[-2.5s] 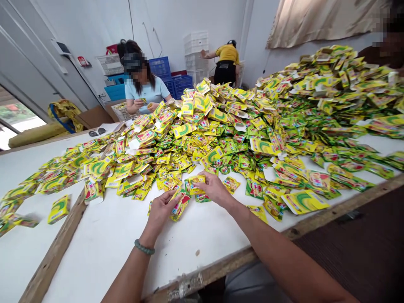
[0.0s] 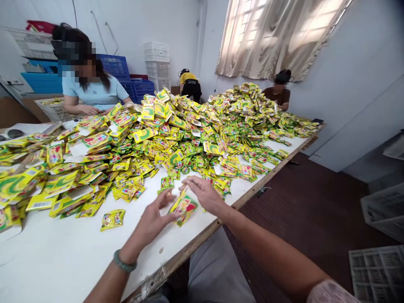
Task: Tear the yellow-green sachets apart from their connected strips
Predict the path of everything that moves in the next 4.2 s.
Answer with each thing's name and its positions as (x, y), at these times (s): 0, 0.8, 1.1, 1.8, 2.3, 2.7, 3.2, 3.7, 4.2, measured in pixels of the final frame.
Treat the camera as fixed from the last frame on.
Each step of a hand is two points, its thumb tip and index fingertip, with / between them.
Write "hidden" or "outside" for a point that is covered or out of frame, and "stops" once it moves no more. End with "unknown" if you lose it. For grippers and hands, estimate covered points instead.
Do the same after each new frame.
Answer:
yellow printed carton: (184, 207) (164, 207) (162, 212) (160, 211) (160, 213) (159, 213) (157, 214) stops
green sachet: hidden (190, 177) (174, 193) hidden hidden hidden hidden hidden hidden
yellow sachet: (190, 181) (190, 181) (190, 181) (187, 184) (172, 195) (168, 192) (165, 193) stops
left hand: (178, 212)/(172, 191) (166, 199)/(163, 200) (165, 201)/(164, 201) (164, 199)/(162, 198) (164, 200)/(164, 198) (166, 202)/(166, 198) (166, 205)/(166, 196) stops
right hand: (193, 180)/(187, 180) (184, 172)/(193, 174) (170, 195)/(177, 194) (188, 182)/(193, 179) (170, 192)/(170, 191) (165, 194)/(167, 187) (165, 194)/(166, 188) (166, 193)/(169, 187) (165, 193)/(166, 191)

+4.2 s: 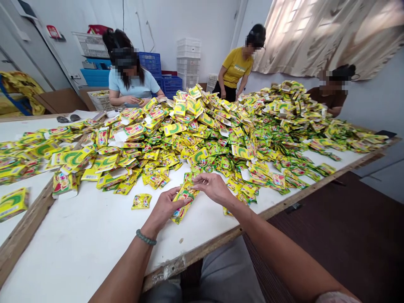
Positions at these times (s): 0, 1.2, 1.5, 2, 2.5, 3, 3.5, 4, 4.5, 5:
yellow printed carton: (182, 206) (180, 208) (174, 203) hidden hidden hidden hidden hidden hidden hidden
yellow printed carton: hidden hidden hidden (219, 163) (145, 191) (146, 196) (163, 204) (167, 205) (163, 202) (162, 202)
yellow sachet: hidden hidden hidden hidden hidden (164, 175) (174, 179) (172, 187) (168, 183) (169, 185)
left hand: (191, 200)/(191, 190) (188, 198)/(185, 193) (181, 192)/(176, 187) unknown
right hand: (191, 188)/(191, 187) (196, 184)/(194, 185) (242, 174)/(252, 165) (224, 172)/(221, 166) (153, 191)/(149, 190) (162, 180)/(165, 176) (174, 176)/(176, 176) (170, 187)/(175, 185) (193, 190)/(190, 184) (182, 195)/(186, 187)

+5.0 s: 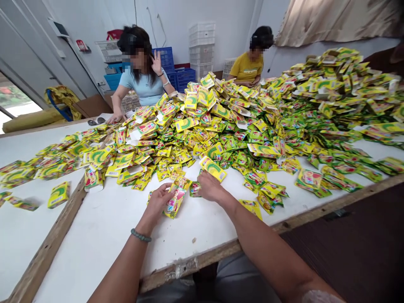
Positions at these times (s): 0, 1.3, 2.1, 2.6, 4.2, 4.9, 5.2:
yellow printed carton: (213, 168) (213, 168) (213, 168) (213, 168) (202, 165) (176, 187) (171, 188)
green sachet: (196, 189) (183, 189) hidden hidden hidden hidden hidden
green sachet: (205, 179) (205, 179) (205, 179) (205, 179) (205, 179) (191, 182) (194, 195)
right hand: (197, 193)/(200, 185) (184, 185)/(183, 181) (186, 188)/(180, 175) (178, 196)/(179, 181) (195, 176)/(200, 163) (194, 188)/(187, 180) (192, 181)/(191, 172)

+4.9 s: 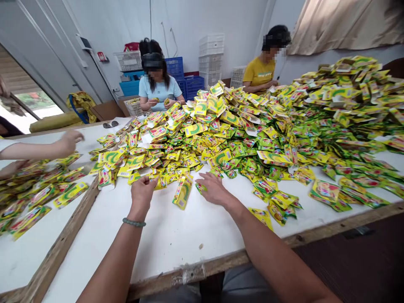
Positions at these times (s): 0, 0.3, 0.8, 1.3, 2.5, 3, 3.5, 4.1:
yellow printed carton: (183, 191) (178, 192) (189, 193) (188, 194) (189, 205) (186, 204) (187, 206) (187, 201)
green sachet: (201, 186) (203, 199) (194, 191) (193, 189) (198, 191) (195, 183) (198, 188) (193, 188)
left hand: (160, 177)/(154, 182) (174, 180)/(167, 183) (186, 185)/(181, 188) (190, 192)/(181, 185) (199, 198)/(196, 195) (194, 195)/(192, 191) (195, 199)/(194, 194) (191, 192)/(190, 186)
right hand: (200, 193)/(194, 184) (199, 186)/(198, 177) (191, 186)/(195, 186) (190, 189)/(190, 187) (197, 187)/(194, 183) (194, 186)/(196, 187) (198, 195)/(203, 192) (194, 184)/(195, 186)

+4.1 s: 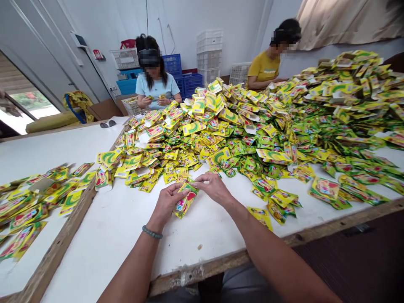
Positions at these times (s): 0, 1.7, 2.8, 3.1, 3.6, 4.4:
yellow printed carton: hidden hidden hidden hidden (146, 177) (184, 191)
green sachet: hidden (200, 179) (190, 184) (194, 183) (198, 178) (203, 172)
left hand: (189, 192)/(188, 186) (189, 180)/(180, 177) (188, 183)/(179, 184) (181, 183)/(178, 181) (143, 176)/(142, 171) (187, 191)/(187, 185)
right hand: (192, 184)/(193, 185) (197, 176)/(200, 179) (189, 181)/(197, 185) (190, 182)/(193, 183) (195, 176)/(198, 180) (200, 172)/(200, 171)

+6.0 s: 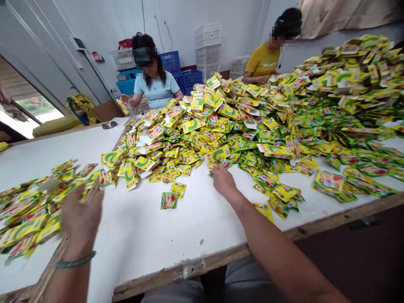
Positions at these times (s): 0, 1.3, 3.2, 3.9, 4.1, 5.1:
yellow sachet: (179, 190) (179, 190) (179, 190) (187, 193) (187, 194) (188, 188)
right hand: (216, 178)/(212, 176) (186, 183)/(189, 178) (194, 183)/(193, 178) (188, 183)/(191, 184) (187, 185)/(190, 185) (185, 186)/(186, 186)

